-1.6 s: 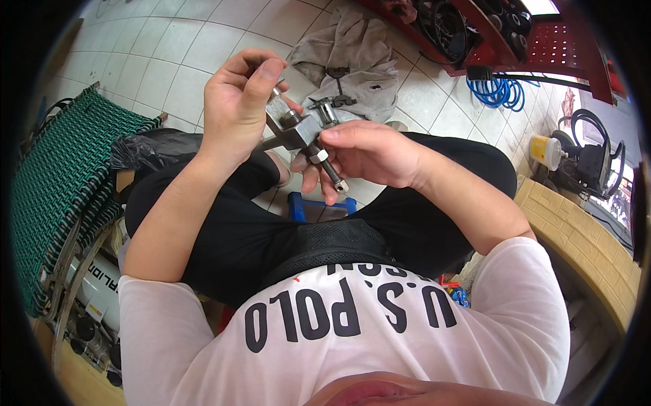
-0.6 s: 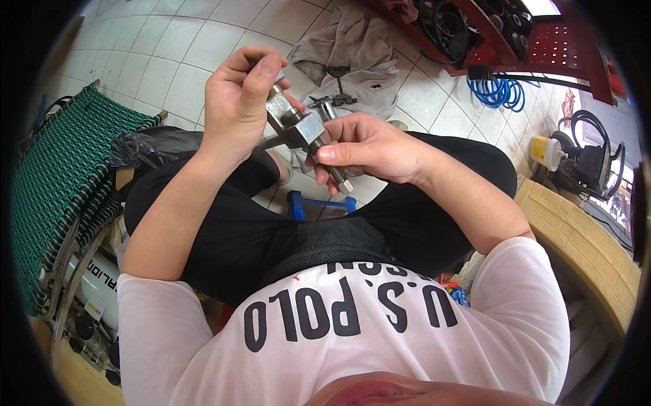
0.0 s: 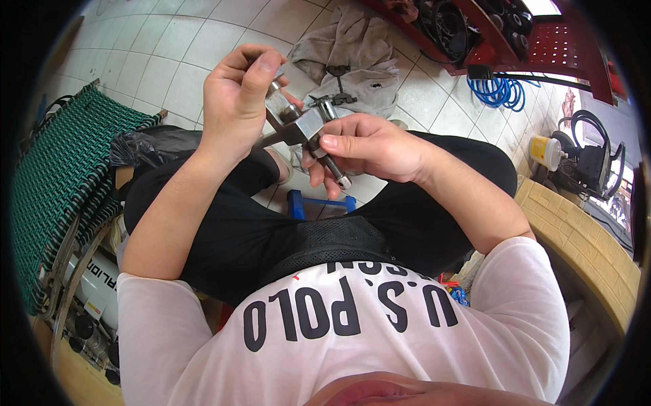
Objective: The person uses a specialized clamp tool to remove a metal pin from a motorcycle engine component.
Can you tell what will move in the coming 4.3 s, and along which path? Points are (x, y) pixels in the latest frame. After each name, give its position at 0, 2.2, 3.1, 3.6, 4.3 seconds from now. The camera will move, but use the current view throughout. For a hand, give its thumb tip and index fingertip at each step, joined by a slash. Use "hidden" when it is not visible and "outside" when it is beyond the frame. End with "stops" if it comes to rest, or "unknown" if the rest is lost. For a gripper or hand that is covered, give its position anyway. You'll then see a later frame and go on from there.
metal clamp tool with threaded bolt and side handle: (302, 128) (301, 123) (293, 112) (290, 106) (284, 101)
left hand: (270, 52)/(280, 60) (273, 52)/(280, 59) (259, 44)/(267, 52) (253, 40)/(261, 46) (244, 36)/(254, 45)
right hand: (321, 138)/(307, 166) (315, 137)/(309, 154) (323, 162)/(322, 172) (327, 163)/(339, 167) (327, 149)/(336, 162)

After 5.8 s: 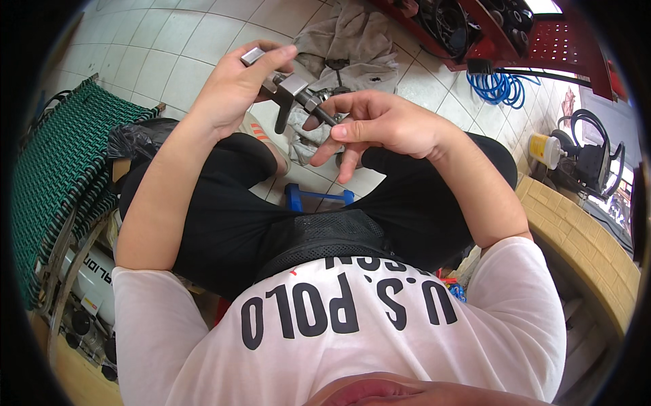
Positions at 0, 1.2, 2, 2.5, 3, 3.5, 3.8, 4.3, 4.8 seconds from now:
metal clamp tool with threaded bolt and side handle: (290, 90) (308, 106) (307, 100) (305, 93) stops
left hand: (289, 47)/(289, 55) (305, 71)/(300, 77) (299, 57)/(299, 69) (292, 50)/(292, 63) (280, 51)/(292, 66) stops
right hand: (331, 131)/(314, 126) (326, 114)/(327, 134) (326, 99)/(323, 122) (326, 91)/(322, 112) (327, 104)/(344, 88) (332, 88)/(329, 102) (330, 89)/(330, 102) (328, 93)/(329, 110) (327, 92)/(325, 112)

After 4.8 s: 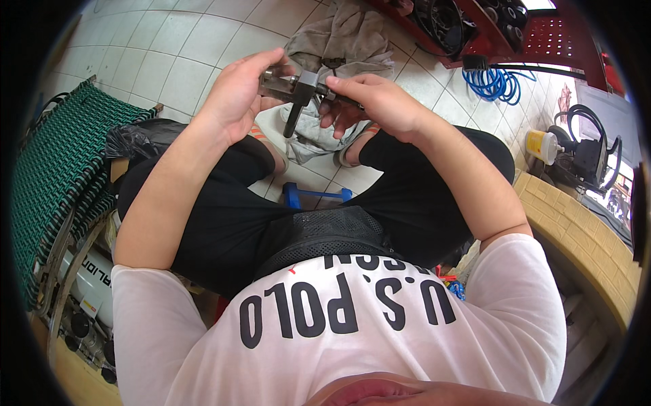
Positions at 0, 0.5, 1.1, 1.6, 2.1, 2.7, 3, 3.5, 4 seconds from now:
right hand: (324, 86)/(321, 107) (321, 94)/(322, 108) (322, 83)/(321, 95) (323, 84)/(325, 95) (321, 88)/(325, 100) (323, 84)/(330, 90) (330, 74)/(328, 98) (330, 81)/(331, 96) (323, 87)/(328, 83)

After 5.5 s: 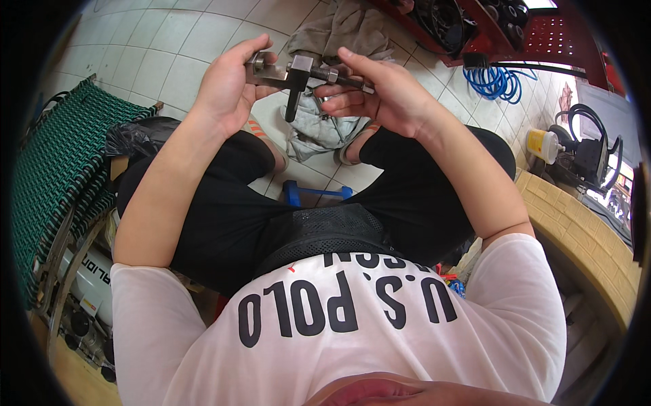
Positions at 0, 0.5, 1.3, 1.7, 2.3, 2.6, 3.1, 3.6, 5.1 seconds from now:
metal clamp tool with threaded bolt and side handle: (299, 74) (299, 72) (299, 71) (297, 70) (299, 70) (301, 73) (301, 70) (308, 75) (311, 93)
left hand: (262, 38)/(271, 44) (260, 37)/(269, 43) (261, 37)/(268, 43) (259, 37)/(267, 43) (261, 36)/(268, 42) (262, 35)/(270, 42) (259, 33)/(267, 38) (277, 37)/(280, 40) (291, 45)/(292, 49)
right hand: (337, 59)/(327, 75) (339, 63)/(333, 72) (339, 60)/(330, 73) (331, 79)/(338, 54) (330, 73)/(338, 49) (335, 63)/(331, 72) (333, 68)/(332, 57) (326, 96)/(324, 59) (335, 117)/(324, 80)

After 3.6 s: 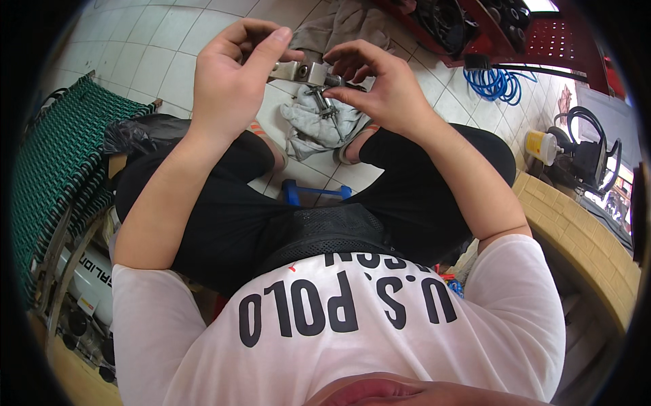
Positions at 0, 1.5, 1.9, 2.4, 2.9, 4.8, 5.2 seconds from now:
metal clamp tool with threaded bolt and side handle: (311, 74) (315, 92) stops
left hand: (282, 35)/(284, 38) (295, 43)/(295, 47) (293, 42)/(291, 47) (292, 42)/(289, 47) (293, 45)/(290, 49) (283, 48)/(294, 61) (281, 45)/(297, 56)
right hand: (329, 96)/(328, 58) (338, 117)/(327, 79) (340, 112)/(326, 73) (341, 113)/(329, 66) (340, 116)/(329, 67) (341, 117)/(325, 79) (337, 105)/(325, 76)

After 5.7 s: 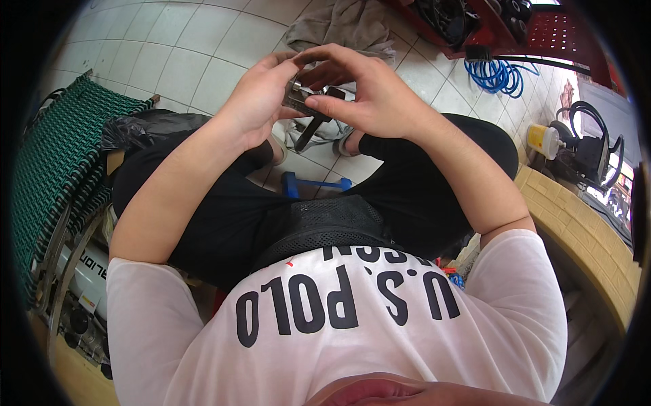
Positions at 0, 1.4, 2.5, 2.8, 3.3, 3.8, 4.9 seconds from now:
metal clamp tool with threaded bolt and side handle: (321, 101) (322, 101) (305, 99) (305, 95) (300, 97) (302, 84) (301, 89)
left hand: (299, 60)/(305, 59) (308, 59)/(315, 62) (295, 58)/(301, 59) (296, 55)/(302, 58) (296, 54)/(302, 57) (273, 35)/(277, 36) (275, 38)/(277, 38)
right hand: (315, 103)/(302, 60) (308, 95)/(307, 56) (302, 97)/(301, 53) (303, 94)/(303, 50) (301, 94)/(301, 42) (331, 89)/(331, 96) (339, 103)/(325, 64)

